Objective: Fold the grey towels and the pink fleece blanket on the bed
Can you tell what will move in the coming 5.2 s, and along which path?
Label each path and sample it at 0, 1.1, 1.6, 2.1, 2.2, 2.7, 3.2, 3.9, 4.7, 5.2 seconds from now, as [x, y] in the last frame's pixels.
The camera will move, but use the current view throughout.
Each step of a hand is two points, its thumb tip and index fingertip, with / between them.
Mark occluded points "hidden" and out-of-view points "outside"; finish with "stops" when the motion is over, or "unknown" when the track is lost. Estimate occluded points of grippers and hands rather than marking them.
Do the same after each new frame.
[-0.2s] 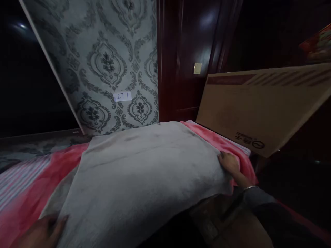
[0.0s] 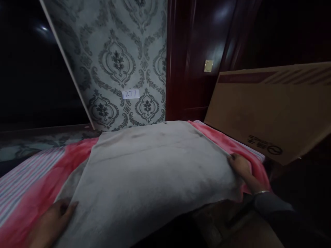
grey towel: [155, 176] hidden [157, 172] [160, 164] [159, 164] [156, 165] [155, 164] [156, 163] stops

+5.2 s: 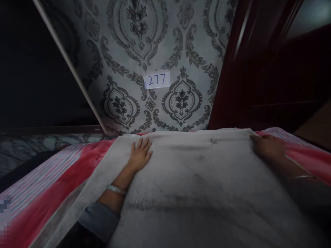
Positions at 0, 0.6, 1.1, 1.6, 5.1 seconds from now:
grey towel: [191, 193] [181, 197] [188, 194] [184, 202] [191, 213]
left hand: [149, 152]/[151, 143] [148, 153]/[147, 143] [119, 144]/[116, 142] [126, 145]/[125, 139] unknown
right hand: [248, 140]/[246, 137] [210, 168]/[205, 155] [210, 168]/[205, 155] [210, 166]/[205, 155] [230, 201]/[223, 180]

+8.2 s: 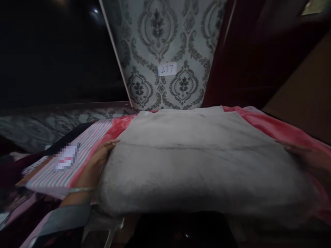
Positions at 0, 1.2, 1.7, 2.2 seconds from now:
grey towel: [197, 158] [182, 156] [177, 155] [178, 160]

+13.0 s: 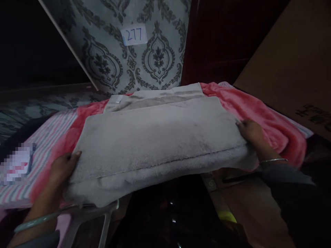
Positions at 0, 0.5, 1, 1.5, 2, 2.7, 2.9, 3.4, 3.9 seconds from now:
grey towel: [160, 145] [162, 141] [163, 141] [163, 142] [166, 142] stops
left hand: [77, 152]/[75, 158] [143, 145]/[146, 147] [152, 122]/[152, 120] [148, 114]/[145, 109] [146, 111]/[144, 106] [145, 120]/[143, 113] [116, 124]/[116, 118] [108, 142]/[109, 133] [90, 157]/[92, 149]
right hand: [238, 124]/[238, 125] [188, 139]/[185, 140] [182, 130]/[177, 124] [178, 115]/[176, 109] [199, 102]/[199, 98] [195, 115]/[195, 109] stops

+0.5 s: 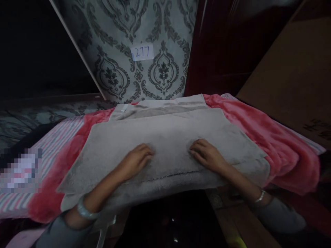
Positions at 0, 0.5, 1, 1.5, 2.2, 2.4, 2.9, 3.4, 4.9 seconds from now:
left hand: [147, 156]/[150, 158] [156, 132]/[156, 129] [152, 123]/[150, 118] [151, 121]/[149, 116] [150, 129]/[148, 122] [121, 133]/[121, 126] [112, 151]/[113, 141] [93, 166]/[95, 158] unknown
right hand: [193, 151]/[190, 152] [186, 140]/[181, 134] [182, 125]/[180, 119] [203, 113]/[203, 109] [200, 126]/[199, 119] [199, 127]/[198, 121] [201, 128]/[199, 119] [200, 126]/[200, 121] [252, 132]/[248, 132]

